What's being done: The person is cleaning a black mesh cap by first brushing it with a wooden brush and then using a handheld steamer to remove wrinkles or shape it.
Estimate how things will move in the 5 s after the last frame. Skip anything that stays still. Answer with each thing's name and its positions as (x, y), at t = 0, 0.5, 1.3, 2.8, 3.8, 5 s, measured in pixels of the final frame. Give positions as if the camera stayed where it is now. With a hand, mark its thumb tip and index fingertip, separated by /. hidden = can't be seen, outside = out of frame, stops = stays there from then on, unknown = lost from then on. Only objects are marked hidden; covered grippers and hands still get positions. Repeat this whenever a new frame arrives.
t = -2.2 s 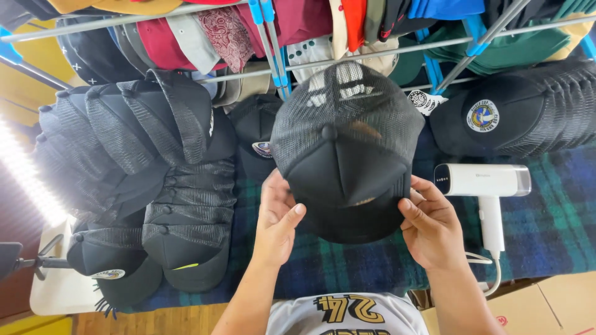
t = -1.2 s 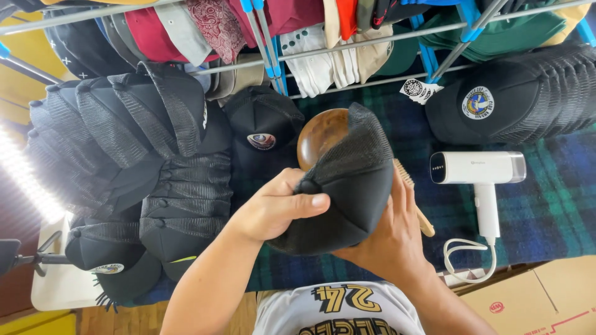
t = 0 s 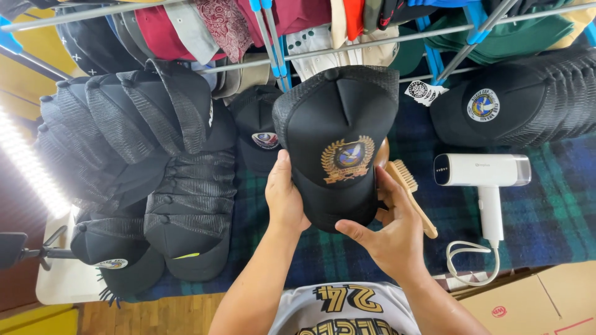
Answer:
black mesh cap with gold laurel crest: (337, 144) (334, 147) (339, 150) (428, 190) (499, 93) (459, 112)
left hand: (282, 153)/(306, 139) (276, 150)/(298, 145) (295, 159)/(303, 143) (363, 183)/(375, 170) (311, 241)/(309, 230) (224, 177)/(216, 167)
right hand: (338, 224)/(376, 171) (372, 188)/(391, 147) (376, 193)/(385, 160) (480, 231)/(491, 180) (477, 102)/(517, 65) (341, 238)/(340, 231)

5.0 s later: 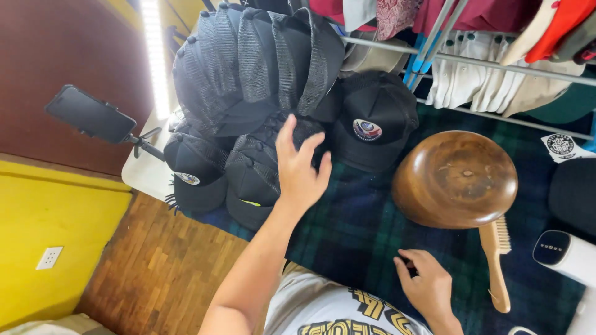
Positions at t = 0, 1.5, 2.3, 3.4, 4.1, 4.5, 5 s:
black mesh cap with white NMR-XIII lettering: (317, 67) (405, 187) (409, 194) (407, 191) (395, 188) (389, 186) (378, 174)
wooden brush: (495, 259) (495, 259) (495, 259) (495, 259) (495, 260) (475, 243) (377, 296)
left hand: (324, 151)/(323, 138) (342, 183)/(379, 176) (343, 197)/(382, 187) (340, 203)/(385, 192) (321, 202)/(355, 185) (326, 207)/(349, 184) (318, 200)/(349, 179)
right hand: (400, 260)/(401, 252) (467, 261)/(480, 232) (494, 234)/(495, 244) (403, 334)/(400, 284) (474, 275)/(489, 271) (476, 262)/(491, 247) (383, 313)/(393, 287)

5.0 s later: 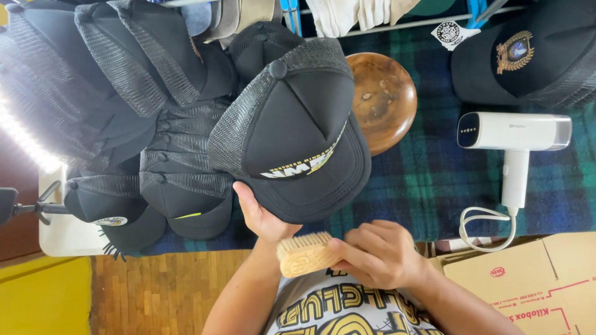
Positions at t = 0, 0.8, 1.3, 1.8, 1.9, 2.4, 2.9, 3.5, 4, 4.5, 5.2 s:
black mesh cap with white NMR-XIII lettering: (291, 132) (297, 144) (323, 149) (331, 151) (331, 151) (342, 155) (332, 157) (341, 163) (300, 160) (276, 127) (282, 109)
wooden brush: (319, 256) (417, 155) (417, 161) stops
left hand: (235, 187)/(259, 152) (258, 207)/(250, 177) (282, 216)/(262, 193) (280, 223)/(268, 217) (283, 228)/(274, 225) (285, 230)/(277, 229) (266, 204)/(282, 170) (273, 224)/(281, 190) (232, 226)/(252, 194) (215, 176)/(242, 139) (231, 154)/(258, 126)
right hand: (335, 265)/(333, 239) (398, 175)/(402, 167) (354, 180)/(361, 187) (354, 185)/(356, 181) (360, 188)/(356, 176) (367, 189)/(394, 210) (366, 190)/(365, 210) (365, 189)/(359, 201) (368, 174)/(378, 183) (336, 213)/(339, 212) (315, 217)/(313, 185)

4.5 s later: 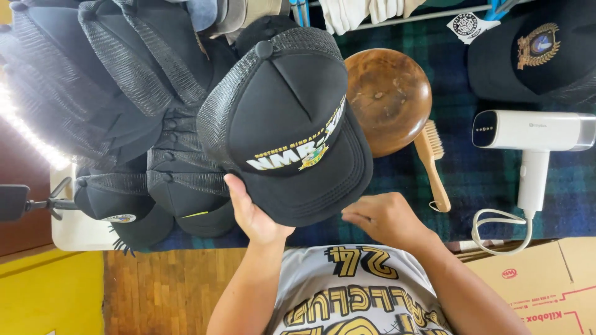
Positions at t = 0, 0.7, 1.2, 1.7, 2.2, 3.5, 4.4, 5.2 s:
black mesh cap with white NMR-XIII lettering: (284, 126) (290, 108) (326, 113) (301, 105) (365, 101) (321, 123) (349, 145) (345, 156)
wooden brush: (432, 163) (432, 163) (432, 163) (428, 152) (332, 198) (390, 203) (427, 157) (427, 157)
left hand: (222, 177)/(249, 139) (238, 154)/(266, 126) (312, 163)/(291, 135) (247, 148)/(274, 126) (275, 171)/(320, 152) (256, 159)/(287, 132) (274, 163)/(305, 143) (253, 154)/(241, 130)
right hand: (345, 213)/(348, 212) (323, 216)/(322, 183) (380, 174)/(374, 159) (416, 165)/(442, 141) (347, 212)/(356, 184) (410, 215)/(402, 176) (409, 200)/(426, 187) (398, 192)/(394, 177)

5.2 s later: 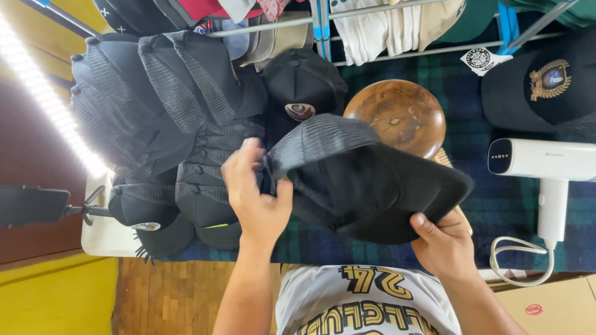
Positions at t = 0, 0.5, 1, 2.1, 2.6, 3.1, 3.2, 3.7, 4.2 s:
black mesh cap with white NMR-XIII lettering: (363, 181) (323, 178) (332, 181) (326, 173) (332, 172) (332, 172) (331, 171) (332, 170) (336, 183)
left hand: (278, 175)/(269, 154) (333, 207)/(330, 184) (338, 220)/(338, 216) (329, 196)/(321, 197) (341, 198)/(324, 200) (338, 202)/(325, 204) (338, 201)/(325, 204) (334, 202)/(322, 209) (322, 236)/(302, 235)
right hand: (413, 219)/(410, 204) (374, 206)/(356, 206) (362, 186)/(358, 199) (357, 189)/(351, 187) (340, 204)/(343, 189) (348, 195)/(348, 192) (343, 198)/(343, 197) (346, 192)/(344, 187) (369, 234)/(397, 218)

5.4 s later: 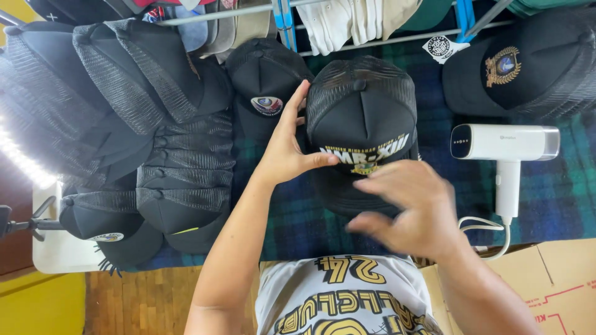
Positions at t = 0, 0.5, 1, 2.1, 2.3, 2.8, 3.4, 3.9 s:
left hand: (337, 157)/(307, 84) (341, 160)/(312, 66) (337, 170)/(313, 86) (289, 85)/(323, 72) (356, 189)/(321, 129) (360, 224)/(348, 184) (354, 112)/(337, 74) (302, 152)/(294, 130)
right hand: (372, 197)/(373, 183) (414, 97)/(383, 65) (414, 114)/(387, 74) (412, 110)/(394, 79) (451, 146)/(450, 130) (504, 167)/(502, 170) (409, 137)/(402, 95) (490, 176)/(514, 179)

